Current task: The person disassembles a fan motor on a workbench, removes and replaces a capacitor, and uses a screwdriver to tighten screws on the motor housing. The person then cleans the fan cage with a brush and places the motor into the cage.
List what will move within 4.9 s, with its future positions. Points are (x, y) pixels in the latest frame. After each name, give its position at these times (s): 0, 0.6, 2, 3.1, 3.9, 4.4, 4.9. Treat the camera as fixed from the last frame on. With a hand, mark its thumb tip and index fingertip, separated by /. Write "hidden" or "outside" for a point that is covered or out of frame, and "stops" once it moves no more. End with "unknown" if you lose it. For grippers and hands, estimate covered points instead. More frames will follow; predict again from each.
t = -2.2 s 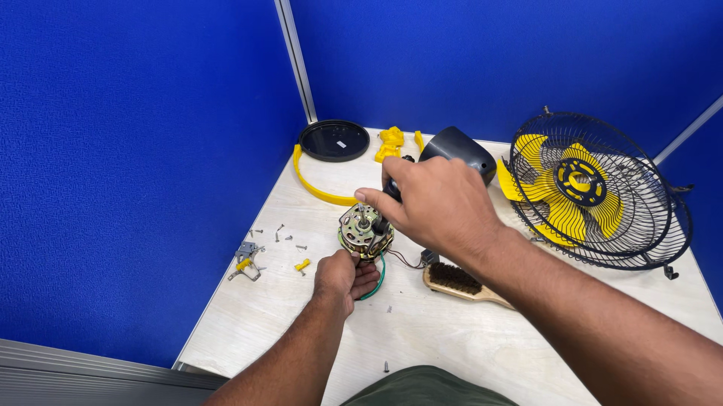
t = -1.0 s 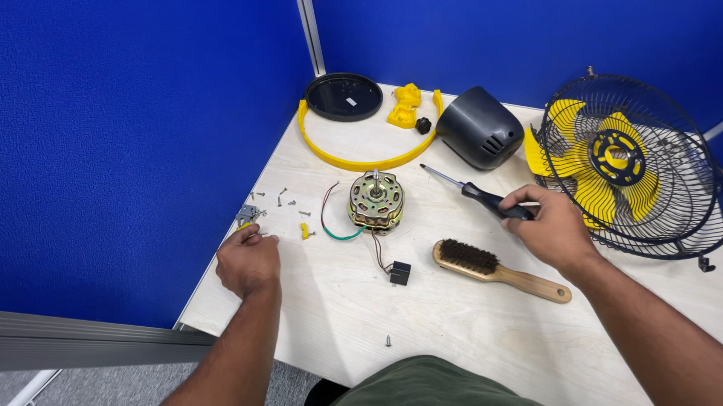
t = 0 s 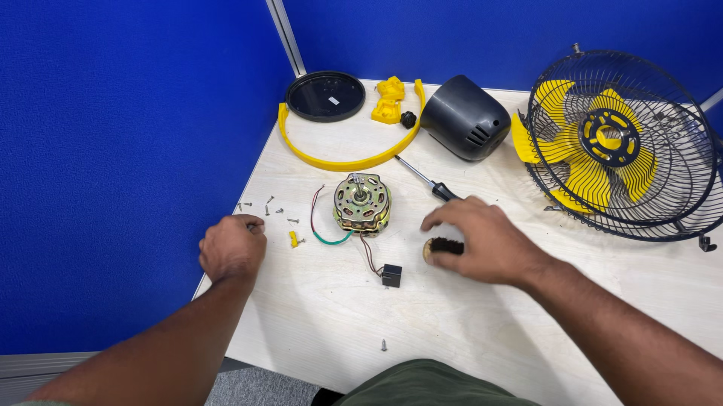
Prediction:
wooden brush: (450, 249) (495, 278) stops
black wired capacitor: (391, 275) (388, 276) (308, 252) stops
left hand: (258, 229)/(258, 225) (264, 237)/(264, 226) (368, 249)/(369, 243) (353, 243)/(356, 232) (344, 229)/(346, 230) (346, 224)/(348, 223) (349, 221)/(352, 219)
right hand: (430, 258)/(429, 233) (381, 295)/(385, 266) (393, 221)/(373, 187) (393, 228)/(374, 187) (394, 232)/(373, 187) (395, 234)/(374, 187) (397, 225)/(379, 190)

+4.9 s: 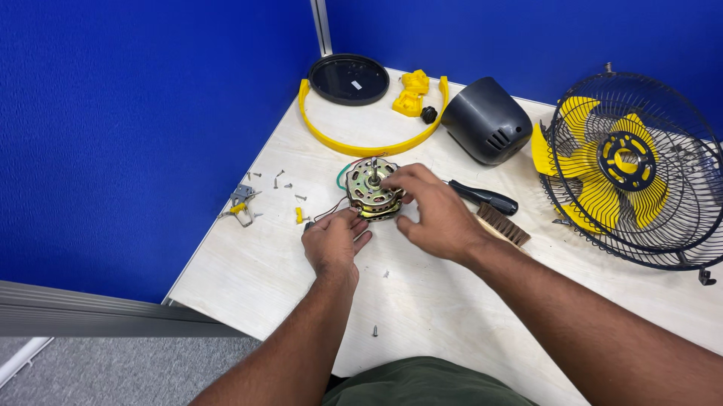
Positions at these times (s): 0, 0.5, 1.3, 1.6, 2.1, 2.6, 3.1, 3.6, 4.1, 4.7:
black-handled screwdriver: (474, 195) (448, 188) (468, 183) (485, 171) (426, 139) (376, 150) (352, 156) (324, 159) (306, 166) (303, 175)
left hand: (353, 212)/(356, 211) (351, 215)/(352, 213) (353, 218)/(337, 215) (353, 217)/(337, 216) (353, 218)/(339, 201) (353, 215)/(343, 195) (353, 216)/(345, 197) (354, 210)/(345, 195) (353, 213)/(343, 196) (357, 212)/(336, 214)
right hand: (401, 222)/(387, 185) (463, 212)/(466, 179) (482, 196)/(489, 174) (490, 169)/(514, 139) (430, 139)/(449, 65) (386, 147)/(398, 76) (366, 164)/(361, 103) (343, 161)/(324, 100) (338, 139)/(311, 98) (328, 155)/(314, 125)

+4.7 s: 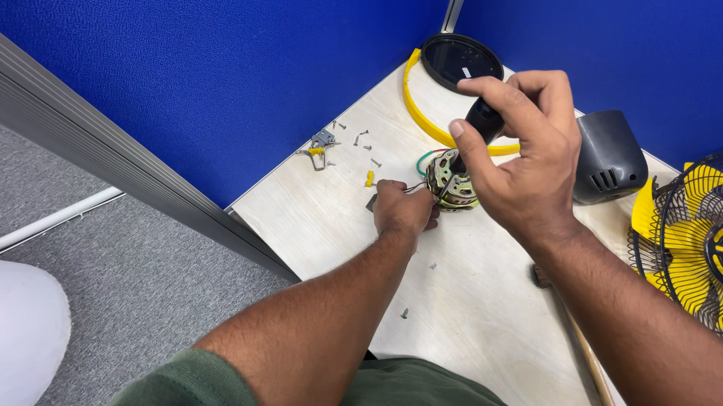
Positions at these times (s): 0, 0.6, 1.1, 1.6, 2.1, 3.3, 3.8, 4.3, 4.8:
black-handled screwdriver: (474, 133) (478, 134) (490, 139) (491, 142) (490, 134) (496, 142) (501, 140) (499, 141) (490, 148)
right hand: (463, 127)/(470, 92) (487, 119)/(480, 67) (500, 132)/(495, 69) (484, 133)/(492, 79) (487, 118)/(498, 81) (499, 127)/(514, 94) (509, 125)/(518, 77) (511, 136)/(511, 80) (489, 145)/(500, 95)

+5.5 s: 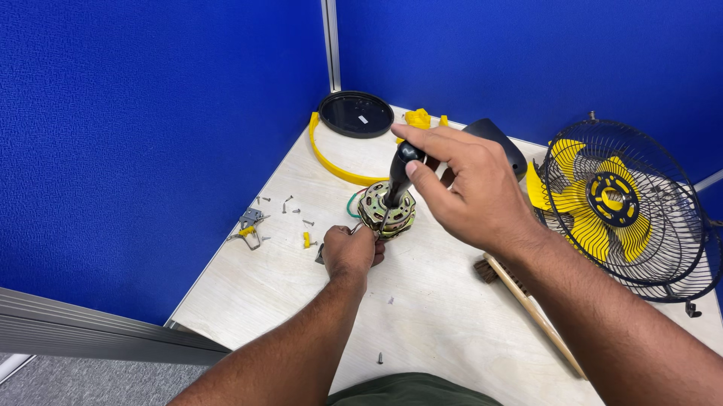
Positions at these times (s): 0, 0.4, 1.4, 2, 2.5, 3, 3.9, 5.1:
left hand: (369, 232)/(359, 234) (369, 232)/(357, 233) (369, 232)/(361, 235) (368, 231)/(358, 234) (370, 231)/(364, 236) (370, 232)/(363, 236) (399, 244)/(360, 200) (406, 245)/(385, 188)
right hand: (407, 167)/(398, 129) (400, 162)/(396, 128) (392, 151)/(390, 122) (397, 173)/(388, 132) (394, 177)/(388, 142) (388, 177)/(381, 133) (393, 174)/(375, 128) (387, 169)/(387, 133)

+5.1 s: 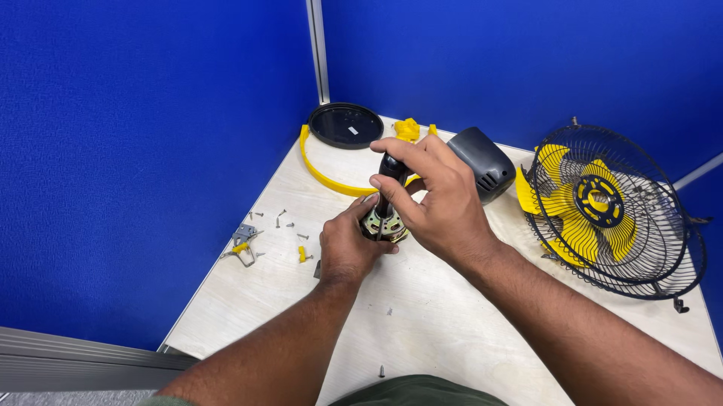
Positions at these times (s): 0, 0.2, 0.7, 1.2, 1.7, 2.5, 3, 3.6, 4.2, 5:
black-handled screwdriver: (389, 185) (391, 183) (395, 181) (388, 187) (377, 189) (385, 185) (393, 182) (434, 160) (473, 183) (464, 201)
left hand: (400, 253)/(377, 197) (399, 254)/(374, 197) (399, 253)/(374, 198) (397, 251)/(373, 198) (397, 252)/(376, 203) (397, 251)/(372, 197) (399, 252)/(376, 198) (395, 253)/(374, 196) (386, 246)/(390, 260) (390, 243)/(403, 247)
right hand: (378, 181)/(375, 146) (394, 180)/(379, 132) (382, 186)/(391, 139) (388, 179)/(378, 146) (382, 189)/(363, 151) (390, 189)/(368, 145) (383, 187)/(382, 152) (441, 141)/(450, 97) (479, 167)/(486, 132) (467, 190)/(474, 159)

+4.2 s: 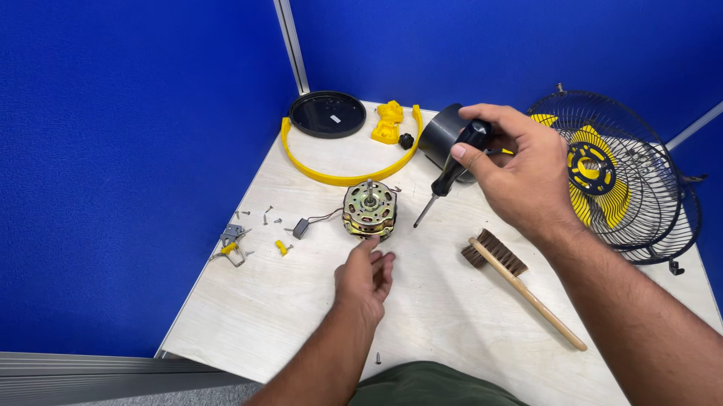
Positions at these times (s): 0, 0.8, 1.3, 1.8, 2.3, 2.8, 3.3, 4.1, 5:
black-handled screwdriver: (454, 167) (446, 186) (443, 234) (428, 243) (420, 240) (420, 242) (423, 245) (424, 252) (425, 244)
grey metal bracket with yellow link: (232, 245) (232, 245) (232, 245) (228, 239) (248, 249) (255, 248) (260, 242) (255, 236) (251, 237)
left hand: (376, 237)/(382, 251) (380, 233)/(394, 237) (364, 252)/(360, 247) (273, 262)/(240, 236) (279, 268)/(240, 236) (271, 277)/(250, 234) (261, 266)/(236, 236) (248, 259)/(245, 251) (253, 254)/(243, 259)
right hand: (458, 150)/(463, 113) (449, 174)/(454, 142) (448, 269)/(450, 240) (432, 294)/(428, 260) (423, 292)/(419, 268) (418, 288)/(415, 269) (422, 291)/(415, 269) (417, 290)/(421, 256) (410, 276)/(427, 240)

